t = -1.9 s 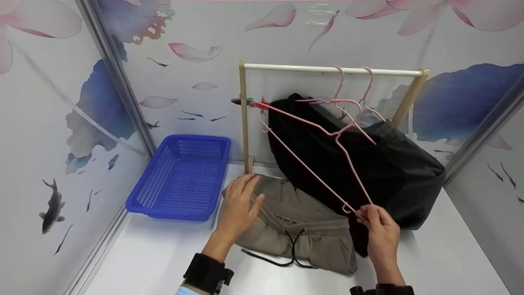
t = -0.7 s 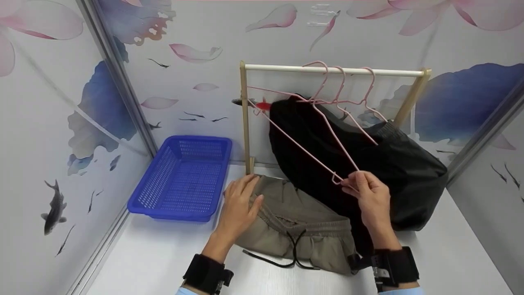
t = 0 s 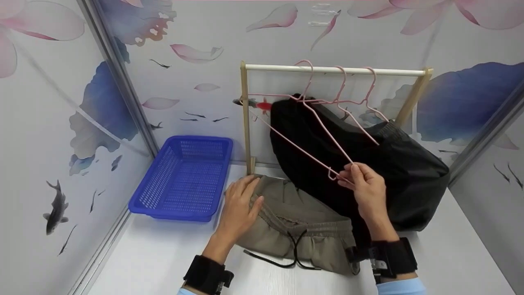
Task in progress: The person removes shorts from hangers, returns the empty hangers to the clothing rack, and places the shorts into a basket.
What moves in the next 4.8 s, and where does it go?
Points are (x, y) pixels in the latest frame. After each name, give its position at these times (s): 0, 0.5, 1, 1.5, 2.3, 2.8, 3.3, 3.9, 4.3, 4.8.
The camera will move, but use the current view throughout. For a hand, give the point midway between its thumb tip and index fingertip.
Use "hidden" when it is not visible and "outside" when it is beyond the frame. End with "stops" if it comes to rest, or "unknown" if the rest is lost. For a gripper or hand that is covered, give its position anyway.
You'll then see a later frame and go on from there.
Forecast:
left hand: (265, 187) (269, 192) (278, 202) (285, 208) (297, 221) (302, 225) (302, 226) (297, 224) stops
right hand: (351, 167) (350, 169) (359, 177) (356, 192) (340, 218) (336, 226) (331, 231) stops

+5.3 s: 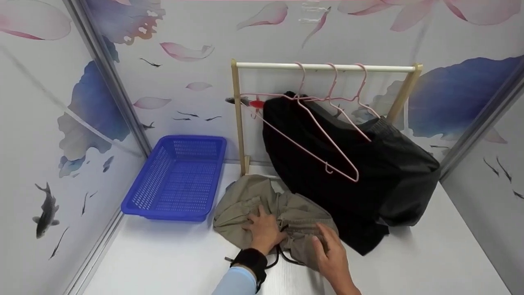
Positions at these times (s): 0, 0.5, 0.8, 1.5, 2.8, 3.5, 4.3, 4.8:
khaki drawstring shorts: (277, 219) (269, 228) (266, 233) (264, 232) (270, 190) (255, 169) (221, 139) (202, 129)
left hand: (284, 226) (271, 232) (263, 231) (255, 227) (254, 185) (235, 166) (199, 138) (180, 127)
right hand: (319, 229) (315, 229) (310, 229) (309, 229) (308, 224) (308, 223) (309, 214) (308, 211)

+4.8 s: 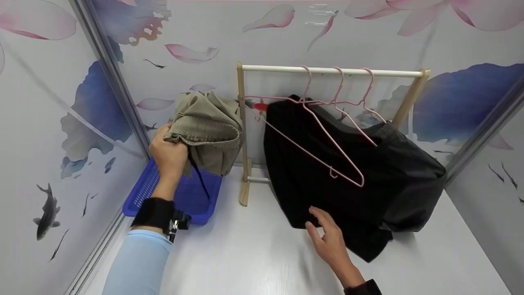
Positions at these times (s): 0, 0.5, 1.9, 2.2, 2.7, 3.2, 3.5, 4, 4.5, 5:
khaki drawstring shorts: (207, 132) (204, 148) (200, 184) (196, 185) (195, 186) (188, 185) (186, 187) stops
left hand: (184, 129) (184, 146) (198, 182) (222, 188) (232, 201) (213, 196) (214, 203) (219, 196) (242, 186) (264, 184)
right hand: (312, 215) (311, 217) (311, 217) (312, 218) (314, 218) (316, 217) (320, 217) (330, 210) (340, 202) (350, 194)

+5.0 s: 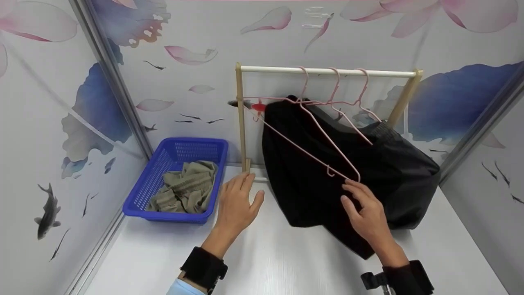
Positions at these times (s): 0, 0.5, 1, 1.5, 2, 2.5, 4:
left hand: (262, 182) (279, 183) (292, 181) (302, 183) (310, 187) unknown
right hand: (346, 192) (355, 184) (363, 177) (377, 168) (389, 159) (384, 156) (380, 162)

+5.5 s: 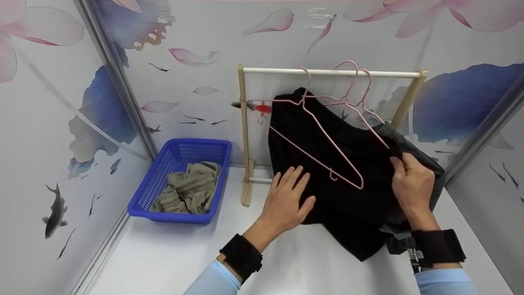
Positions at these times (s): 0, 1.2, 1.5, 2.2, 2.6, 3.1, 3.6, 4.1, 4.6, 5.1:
black shorts: (336, 175) (332, 182) (331, 185) (327, 193) (324, 199) (319, 206) (313, 213) (310, 217) (309, 220) (303, 225)
pink wire hanger: (347, 107) (346, 127) (347, 132) (344, 151) (338, 161) (332, 173) (321, 185) (308, 195) (302, 201) (298, 208)
right hand: (397, 162) (393, 183) (393, 192) (387, 209) (383, 220) (376, 229) (371, 233) (363, 236) (363, 239) (351, 239)

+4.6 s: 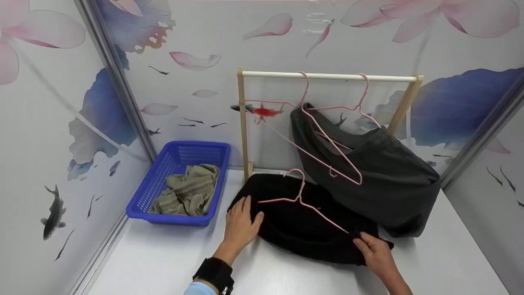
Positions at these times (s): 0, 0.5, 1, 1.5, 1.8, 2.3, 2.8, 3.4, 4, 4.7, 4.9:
pink wire hanger: (300, 204) (295, 211) (302, 214) (310, 214) (309, 215) (309, 215) (311, 215) (311, 214) (305, 210) (305, 200) (309, 200)
left hand: (260, 204) (256, 206) (261, 207) (269, 204) (268, 206) (271, 205) (271, 203) (267, 202) (256, 202) (250, 197) (249, 196)
right hand: (361, 242) (349, 242) (345, 241) (350, 246) (351, 250) (351, 250) (352, 250) (353, 250) (350, 245) (353, 234) (349, 226)

